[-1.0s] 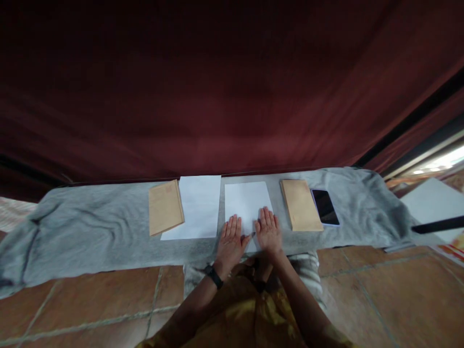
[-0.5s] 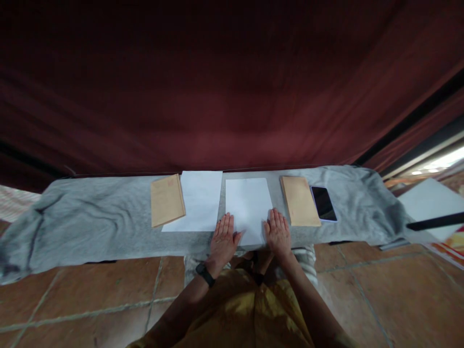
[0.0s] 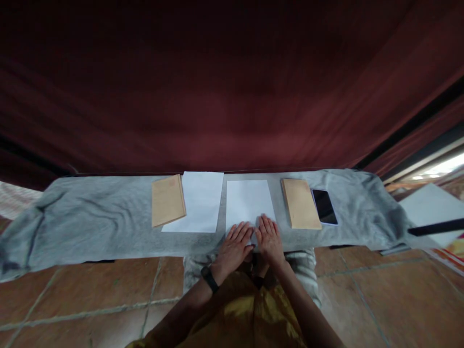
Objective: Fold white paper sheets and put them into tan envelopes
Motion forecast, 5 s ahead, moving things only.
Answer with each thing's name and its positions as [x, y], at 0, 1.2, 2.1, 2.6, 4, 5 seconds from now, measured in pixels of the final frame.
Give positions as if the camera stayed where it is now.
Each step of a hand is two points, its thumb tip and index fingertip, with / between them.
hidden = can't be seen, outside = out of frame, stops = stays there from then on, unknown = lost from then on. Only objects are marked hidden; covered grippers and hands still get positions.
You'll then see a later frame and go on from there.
left hand: [253, 247]/[253, 230] [253, 206]/[252, 194] [247, 224]/[249, 210] [242, 229]/[242, 214] [250, 232]/[252, 218] [236, 246]/[242, 236]
right hand: [256, 232]/[258, 218] [258, 211]/[261, 199] [258, 209]/[261, 198] [250, 226]/[252, 213] [258, 231]/[259, 218] [275, 236]/[276, 225]

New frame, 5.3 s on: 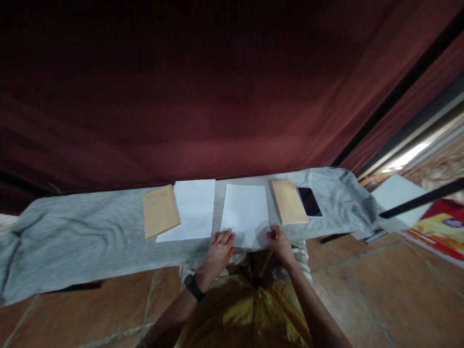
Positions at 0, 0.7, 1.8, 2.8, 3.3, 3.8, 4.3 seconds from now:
left hand: [233, 247]/[236, 237] [223, 233]/[227, 226] [222, 223]/[218, 210] [237, 219]/[233, 208] [246, 214]/[240, 204] [237, 214]/[229, 204] [232, 216]/[229, 205]
right hand: [269, 234]/[269, 230] [274, 234]/[276, 239] [248, 227]/[246, 217] [242, 215]/[243, 204] [251, 216]/[252, 203] [250, 214]/[253, 203] [236, 215]/[237, 205]

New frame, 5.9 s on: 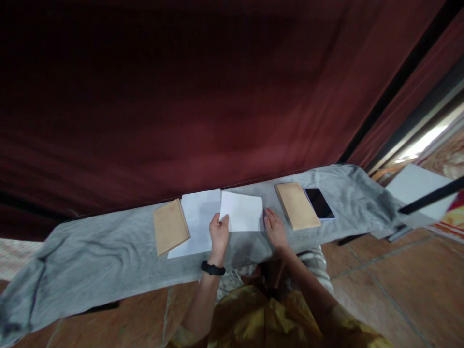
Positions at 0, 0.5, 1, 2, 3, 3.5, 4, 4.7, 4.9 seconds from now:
white paper sheet: [241, 212] [252, 221] [250, 218] [252, 221] [252, 220] [252, 220] [252, 221] [253, 189] [251, 212]
left hand: [229, 214]/[228, 216] [246, 240]/[252, 238] [248, 243]/[254, 239] [250, 215]/[248, 204] [248, 242]/[242, 228] [252, 232]/[247, 220] [241, 219]/[239, 217] [239, 207]/[238, 207] [244, 224]/[243, 225]
right hand: [267, 219]/[265, 211] [278, 217]/[275, 209] [267, 228]/[261, 222] [260, 241]/[255, 228] [265, 242]/[265, 227] [258, 244]/[256, 230] [259, 244]/[260, 228] [277, 215]/[276, 207] [274, 219]/[276, 209]

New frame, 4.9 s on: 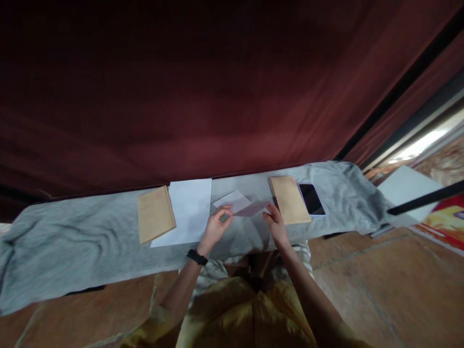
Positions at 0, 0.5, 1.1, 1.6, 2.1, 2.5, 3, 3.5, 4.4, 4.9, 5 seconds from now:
white paper sheet: [241, 205] [242, 214] [241, 220] [241, 218] [240, 219] [238, 218] [239, 222] stops
left hand: [232, 217]/[231, 218] [227, 223]/[229, 223] [233, 221]/[245, 219] [245, 225]/[249, 218] [224, 243]/[226, 234] [225, 232]/[226, 235] [222, 231]/[223, 227] [223, 230]/[222, 227] [242, 228]/[236, 215] [240, 226]/[230, 213] [241, 226]/[230, 213]
right hand: [264, 214]/[268, 203] [267, 229]/[262, 223] [256, 244]/[248, 240] [257, 243]/[250, 234] [259, 238]/[252, 234] [257, 228]/[256, 220] [258, 226]/[256, 219] [255, 227]/[253, 218] [244, 232]/[242, 218] [253, 229]/[255, 216] [257, 229]/[258, 216]

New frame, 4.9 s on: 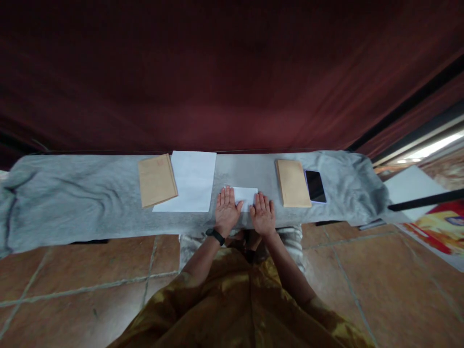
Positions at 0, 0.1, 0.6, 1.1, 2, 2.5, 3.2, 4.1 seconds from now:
left hand: [241, 202]/[232, 189] [242, 202]/[232, 189] [238, 203]/[229, 190] [248, 212]/[244, 198] [226, 213]/[234, 206] [228, 192]/[229, 192] [227, 202]/[230, 190] [238, 208]/[233, 195]
right hand: [253, 207]/[257, 195] [257, 207]/[260, 195] [244, 216]/[250, 202] [248, 218]/[254, 204] [247, 217]/[253, 204] [261, 204]/[259, 204] [259, 206]/[260, 204] [244, 207]/[248, 194]

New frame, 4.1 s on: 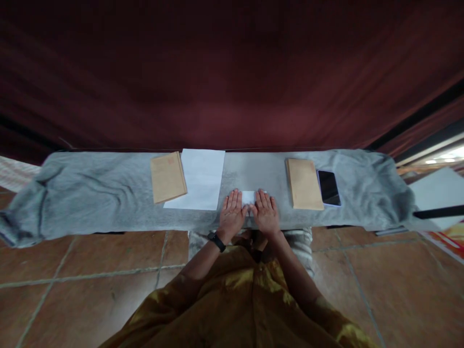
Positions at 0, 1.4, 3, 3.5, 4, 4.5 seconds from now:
small stack of tan envelopes: [168, 177] [168, 177] [164, 178] [159, 180] [153, 183] [145, 185]
left hand: [245, 208]/[241, 194] [243, 212]/[240, 197] [169, 191]/[145, 187] unknown
right hand: [251, 207]/[256, 193] [246, 215]/[249, 201] [249, 218]/[253, 203] stops

